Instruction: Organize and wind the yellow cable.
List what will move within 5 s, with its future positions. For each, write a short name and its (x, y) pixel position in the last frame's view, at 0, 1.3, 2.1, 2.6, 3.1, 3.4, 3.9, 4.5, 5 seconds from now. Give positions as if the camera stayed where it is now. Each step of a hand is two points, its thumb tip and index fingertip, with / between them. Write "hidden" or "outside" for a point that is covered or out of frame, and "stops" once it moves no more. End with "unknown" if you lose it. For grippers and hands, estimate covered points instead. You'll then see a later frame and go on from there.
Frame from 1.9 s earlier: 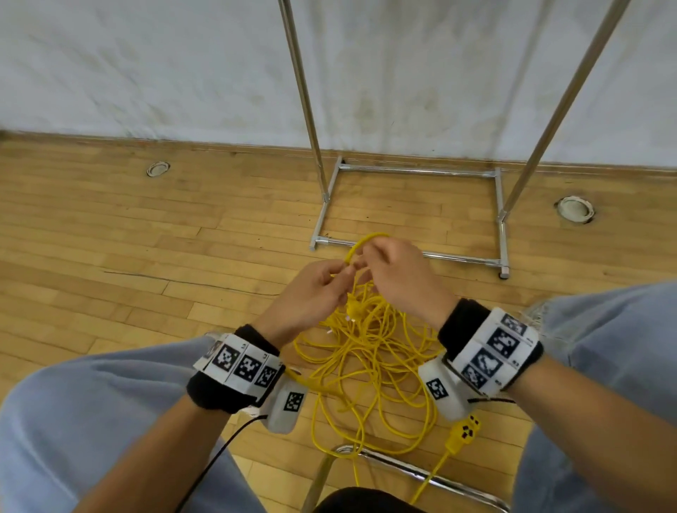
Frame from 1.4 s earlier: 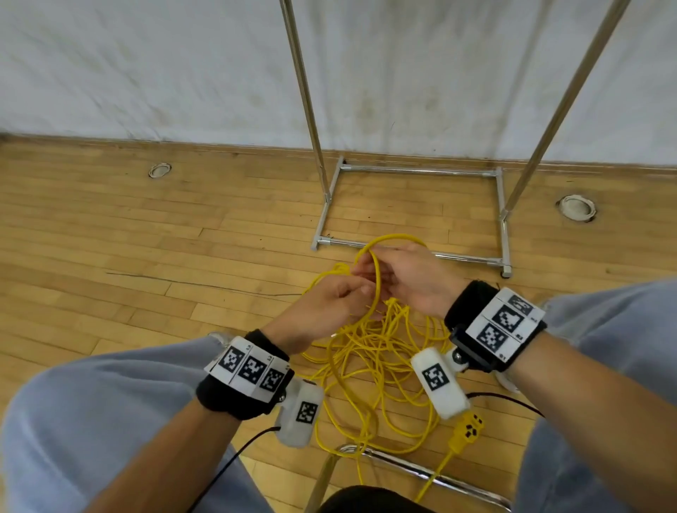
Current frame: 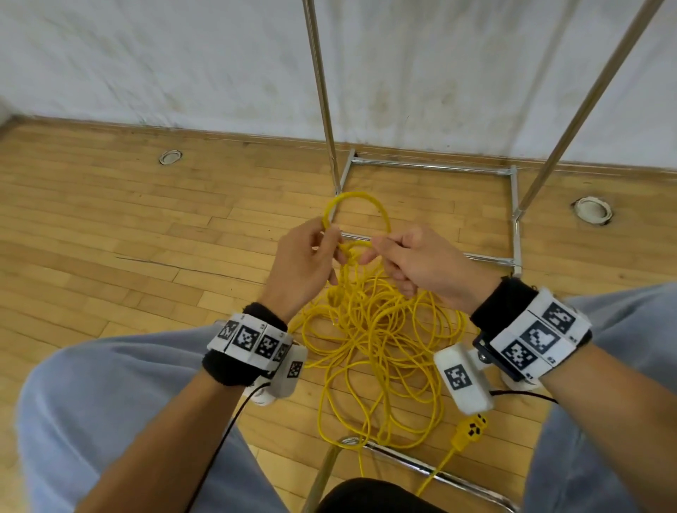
yellow extension cable: (370, 330) (377, 329) (374, 345) (368, 347) (378, 334) (380, 332) (375, 330) (380, 344) (382, 334)
left hand: (332, 226)/(338, 246) (298, 201)/(317, 200) (333, 256)/(346, 252) (298, 238)/(302, 238) (355, 263)/(356, 286) (375, 278)/(368, 303) (335, 239)/(339, 263) (383, 277)/(371, 300) (362, 252)/(375, 270)
right hand: (373, 236)/(367, 264) (364, 242)/(377, 261) (355, 273)/(358, 303) (362, 318)/(366, 335) (368, 248)/(365, 230) (374, 232)/(398, 227) (406, 234)/(403, 257) (370, 257)/(368, 261) (398, 229)/(386, 238)

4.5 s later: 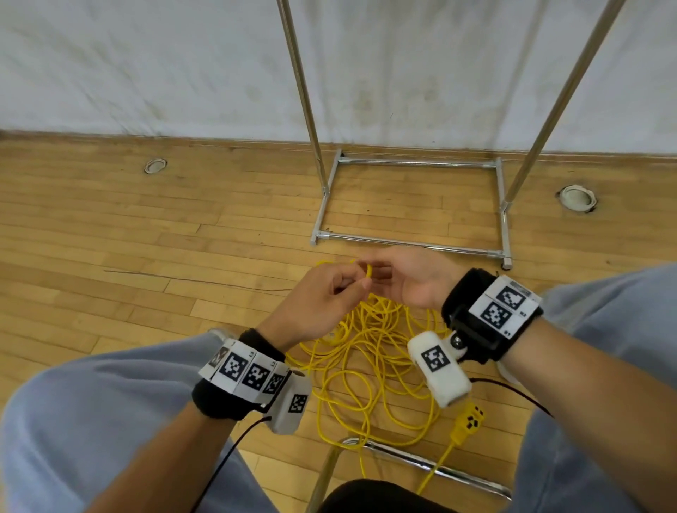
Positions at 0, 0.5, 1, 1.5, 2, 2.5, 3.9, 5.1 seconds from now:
yellow extension cable: (370, 345) (372, 334) (375, 345) (368, 357) (367, 344) (370, 341) (370, 361) (370, 363)
left hand: (369, 278)/(359, 302) (347, 254)/(362, 271) (363, 242)/(392, 252) (294, 213)/(288, 192) (353, 243)/(359, 276) (340, 248)/(371, 267) (309, 240)/(327, 241) (308, 235)/(320, 228)
right hand: (357, 258)/(355, 263) (382, 229)/(370, 238) (377, 236)/(381, 258) (325, 305)/(331, 331) (362, 243)/(336, 246) (362, 224)/(347, 238) (334, 334)/(355, 348) (327, 344)/(337, 361)

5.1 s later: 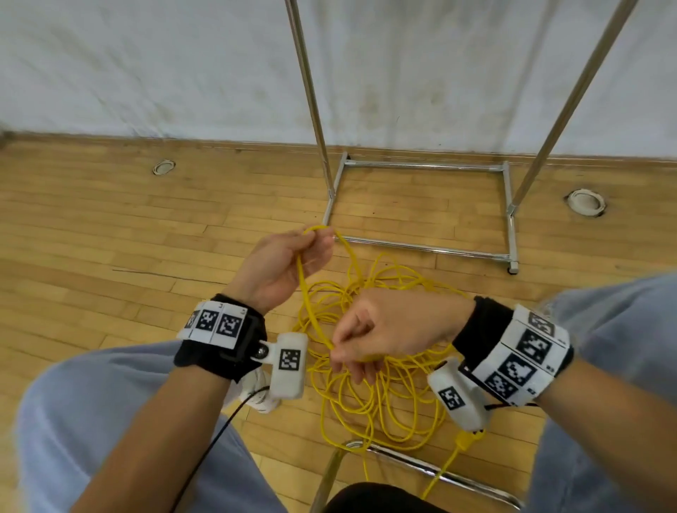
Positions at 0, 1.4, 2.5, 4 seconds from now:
yellow extension cable: (377, 365) (373, 347) (370, 347) (377, 358)
left hand: (315, 236)/(327, 229) (338, 236)/(351, 223) (312, 209)/(333, 204) (393, 296)/(398, 312)
right hand: (334, 345)/(344, 362) (351, 271)/(344, 271) (358, 256)/(342, 262) (378, 239)/(366, 251)

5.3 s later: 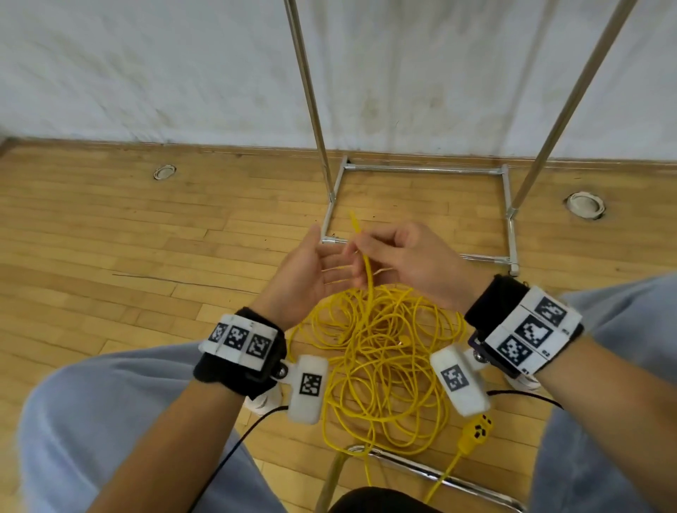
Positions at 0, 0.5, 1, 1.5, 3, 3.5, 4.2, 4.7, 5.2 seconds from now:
yellow extension cable: (379, 353) (378, 356) (377, 356) (380, 361) (384, 362) (380, 364) (383, 364) (379, 371) (381, 364)
left hand: (317, 226)/(356, 250) (324, 224)/(340, 216) (367, 292)/(383, 284) (303, 216)/(341, 226) (377, 273)/(383, 297) (320, 227)/(356, 245) (391, 297)/(401, 321) (334, 237)/(350, 243) (371, 277)/(380, 286)
right hand: (358, 243)/(348, 261) (334, 301)/(335, 314) (390, 210)/(366, 221) (344, 273)/(341, 293) (376, 224)/(361, 244) (349, 277)/(332, 277) (379, 213)/(359, 220) (337, 297)/(333, 309) (373, 226)/(356, 246)

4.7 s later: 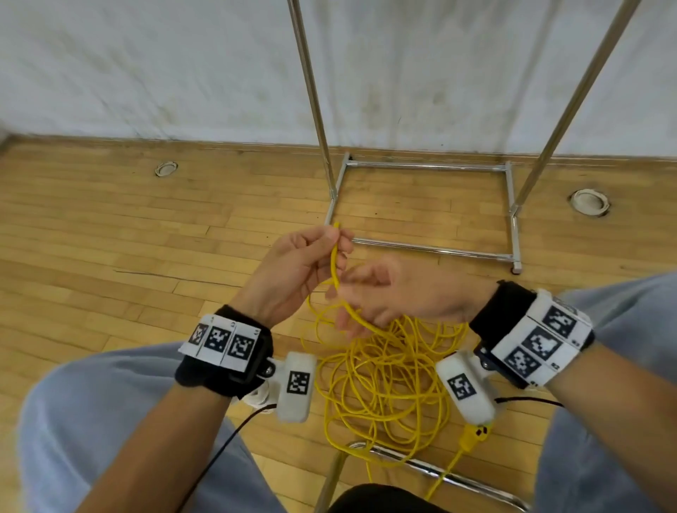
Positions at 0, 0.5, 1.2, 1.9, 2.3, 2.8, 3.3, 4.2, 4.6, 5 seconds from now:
yellow extension cable: (381, 368) (384, 362) (379, 365) (381, 366) (379, 371) (378, 366) (377, 366) (387, 354) (383, 368) (387, 361)
left hand: (336, 234)/(352, 240) (373, 274)/(383, 283) (331, 229)/(352, 271) (374, 281)/(386, 304) (344, 261)/(364, 272) (355, 266)/(369, 271) (336, 251)/(355, 267) (333, 231)/(371, 272) (336, 243)/(345, 241) (365, 262)/(382, 256)
right hand: (339, 293)/(335, 306) (375, 223)/(359, 242) (343, 267)/(332, 279) (365, 238)/(358, 248) (337, 292)/(331, 308) (361, 239)/(353, 259) (334, 264)/(326, 284) (364, 205)/(354, 228) (346, 278)/(337, 300) (375, 226)/(365, 239)

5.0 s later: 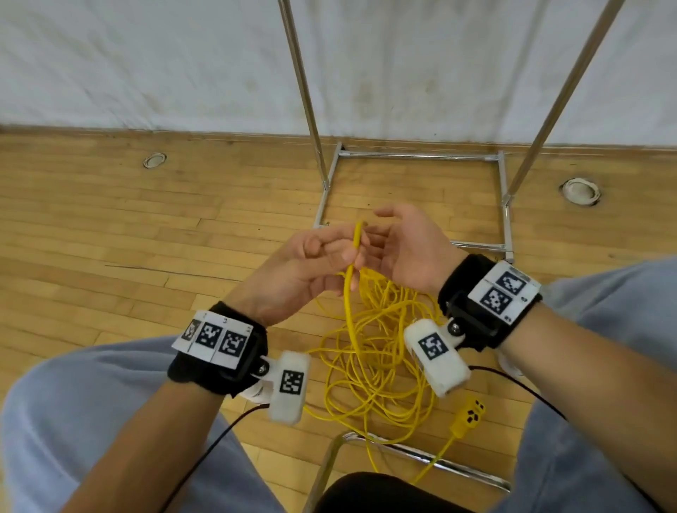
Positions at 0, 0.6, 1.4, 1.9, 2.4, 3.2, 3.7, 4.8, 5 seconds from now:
left hand: (354, 252)/(371, 246) (309, 222)/(339, 232) (359, 276)/(371, 281) (375, 298)/(380, 313) (333, 223)/(352, 240) (384, 276)/(394, 290) (324, 214)/(361, 241) (343, 221)/(367, 246) (335, 224)/(355, 238)
right hand: (365, 216)/(354, 229) (313, 265)/(305, 283) (363, 227)/(340, 238) (384, 237)/(371, 243) (351, 241)/(346, 262) (377, 225)/(359, 243) (342, 233)/(338, 255) (357, 225)/(349, 230) (342, 255)/(336, 251)

